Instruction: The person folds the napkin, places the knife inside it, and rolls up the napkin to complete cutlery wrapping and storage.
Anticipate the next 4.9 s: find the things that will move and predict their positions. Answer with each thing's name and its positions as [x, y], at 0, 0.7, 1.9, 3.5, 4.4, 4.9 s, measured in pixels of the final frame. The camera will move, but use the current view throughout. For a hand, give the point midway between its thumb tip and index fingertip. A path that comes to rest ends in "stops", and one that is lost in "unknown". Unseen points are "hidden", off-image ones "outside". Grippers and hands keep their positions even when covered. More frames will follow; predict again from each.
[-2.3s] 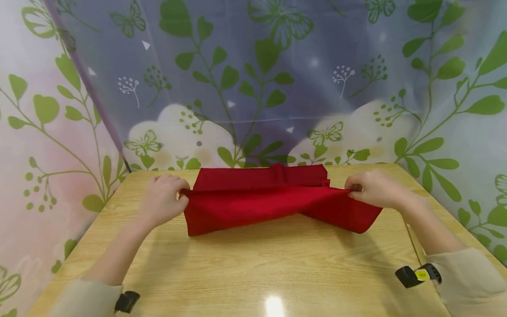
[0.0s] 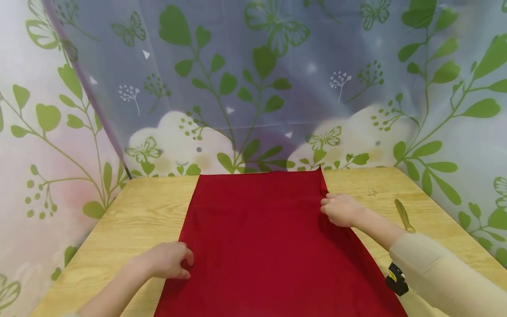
left hand: [192, 267] [194, 265] [204, 258] [222, 246] [225, 245] [233, 239]
right hand: [324, 211] [335, 208] [338, 221] [365, 296] [328, 231] [297, 222]

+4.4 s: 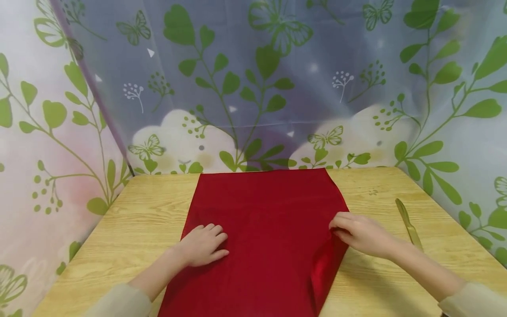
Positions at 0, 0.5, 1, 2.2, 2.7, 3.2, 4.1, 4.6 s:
red cloth napkin: [265, 240] [260, 240] [258, 249] [256, 243] [246, 235] [237, 225] [233, 214] [234, 212]
left hand: [227, 243] [236, 236] [262, 227] [255, 222] [233, 199] [215, 181] [209, 160] [210, 154]
right hand: [329, 229] [299, 220] [278, 219] [271, 218] [280, 246] [274, 237] [257, 240] [253, 245]

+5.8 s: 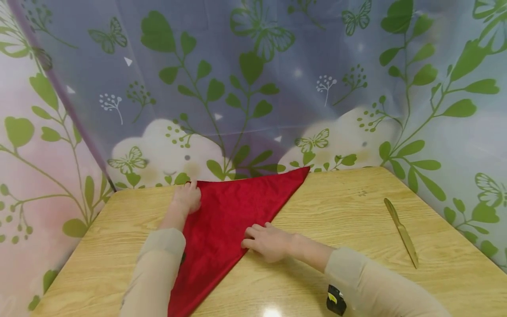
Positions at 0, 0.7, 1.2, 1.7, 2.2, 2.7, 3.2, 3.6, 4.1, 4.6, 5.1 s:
red cloth napkin: [227, 224] [224, 219] [222, 222] [221, 223] [227, 224] [236, 226] [249, 226] [254, 226] [258, 222] [263, 226] [261, 227]
left hand: [201, 194] [225, 251] [225, 271] [217, 273] [210, 275] [209, 276] [209, 271] [211, 265] [209, 256] [191, 259] [191, 263]
right hand: [248, 245] [251, 237] [256, 229] [267, 216] [273, 222] [282, 232] [294, 243] [301, 247] [317, 242] [327, 246] [346, 241]

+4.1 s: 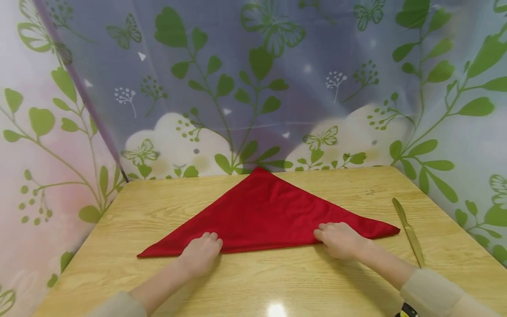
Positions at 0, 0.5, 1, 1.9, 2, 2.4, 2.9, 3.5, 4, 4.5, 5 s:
left hand: [215, 248] [198, 249] [198, 253] [188, 253] [185, 253] [159, 249] [158, 253] [162, 259] [162, 258] [156, 257] [159, 260]
right hand: [321, 238] [331, 243] [351, 239] [357, 240] [360, 240] [383, 236] [391, 235] [393, 234] [394, 236] [389, 240] [393, 224]

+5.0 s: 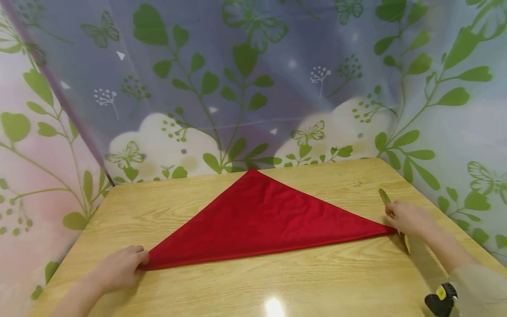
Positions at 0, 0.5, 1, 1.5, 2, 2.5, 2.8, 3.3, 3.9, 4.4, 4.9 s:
gold table knife: [394, 218] [396, 220] [399, 219] [381, 209] [340, 212] [287, 224] [276, 236] [271, 244] [264, 248] [260, 248] [260, 248]
left hand: [148, 263] [158, 262] [159, 262] [165, 261] [181, 256] [193, 254] [193, 254] [192, 253] [192, 254] [192, 254] [178, 256]
right hand: [379, 215] [387, 217] [389, 216] [376, 210] [334, 209] [292, 222] [281, 232] [275, 239] [269, 243] [263, 245] [261, 245]

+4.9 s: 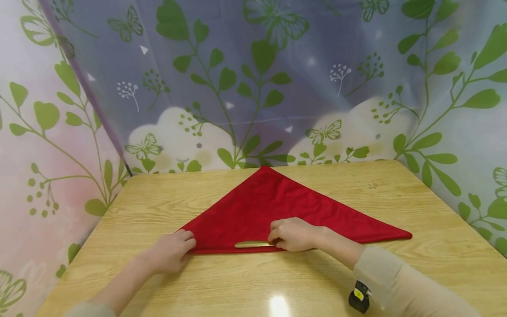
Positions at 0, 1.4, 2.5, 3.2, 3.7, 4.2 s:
red cloth napkin: [270, 217] [271, 217] [278, 204] [278, 209] [278, 214] [281, 214]
left hand: [193, 248] [194, 219] [263, 226] [266, 221] [247, 241] [245, 243]
right hand: [274, 241] [278, 238] [268, 224] [277, 226] [289, 222] [304, 230]

